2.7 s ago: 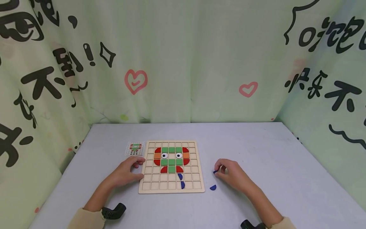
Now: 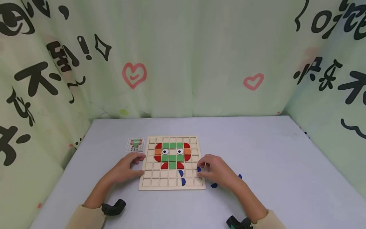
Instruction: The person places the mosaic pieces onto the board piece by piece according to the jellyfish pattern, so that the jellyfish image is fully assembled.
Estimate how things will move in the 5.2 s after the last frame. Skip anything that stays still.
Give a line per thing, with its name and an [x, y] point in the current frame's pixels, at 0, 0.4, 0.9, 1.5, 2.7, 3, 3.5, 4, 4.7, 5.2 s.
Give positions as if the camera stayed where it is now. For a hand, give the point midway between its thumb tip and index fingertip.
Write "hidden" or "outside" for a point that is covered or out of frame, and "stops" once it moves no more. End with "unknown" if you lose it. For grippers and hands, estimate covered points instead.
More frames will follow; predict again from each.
blue semicircle mosaic piece: [199, 169] [180, 172] [174, 172] stops
blue semicircle mosaic piece: [214, 186] hidden hidden hidden [215, 177] [213, 176] [210, 176] [197, 176] [179, 179] [175, 180]
right hand: [201, 170] [183, 173] [177, 173] [184, 171] [217, 180] [216, 176] [213, 176] [199, 176] [182, 179] [178, 181]

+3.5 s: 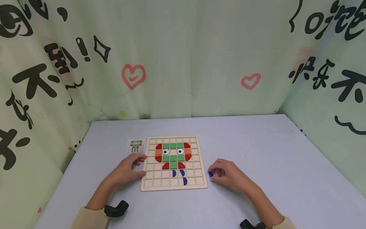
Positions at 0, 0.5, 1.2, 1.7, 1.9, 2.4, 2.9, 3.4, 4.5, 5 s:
blue semicircle mosaic piece: [211, 174] [198, 175] [180, 178] [177, 180] stops
blue semicircle mosaic piece: [240, 175] [240, 175] [240, 175] [240, 175] [240, 175] [240, 175] hidden hidden [236, 174] [230, 173]
right hand: [214, 175] [201, 175] [183, 179] [180, 181] [180, 180] [181, 178] [209, 167] [234, 167] [241, 172] [232, 173]

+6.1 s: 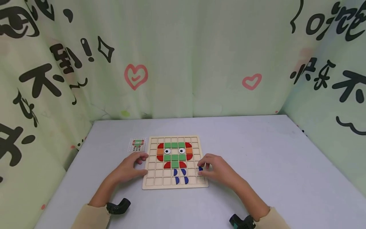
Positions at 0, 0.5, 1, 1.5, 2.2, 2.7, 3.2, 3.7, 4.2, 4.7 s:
blue semicircle mosaic piece: [201, 169] [178, 171] [169, 172] stops
blue semicircle mosaic piece: [240, 181] [240, 181] [240, 181] [240, 181] hidden hidden [239, 182] [236, 180] [230, 174] [231, 177]
right hand: [202, 169] [181, 171] [170, 172] [171, 172] [198, 167] [226, 175] [238, 183] [239, 180] [233, 174] [234, 176]

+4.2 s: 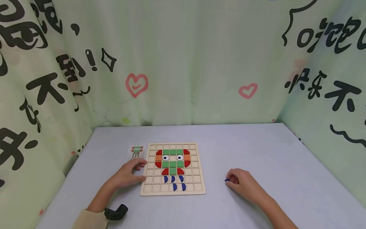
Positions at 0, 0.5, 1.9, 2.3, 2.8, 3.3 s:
blue semicircle mosaic piece: [227, 181] [228, 183] [193, 180] [176, 183] [168, 185] [166, 187]
right hand: [230, 180] [231, 182] [196, 180] [180, 183] [171, 185] [170, 186]

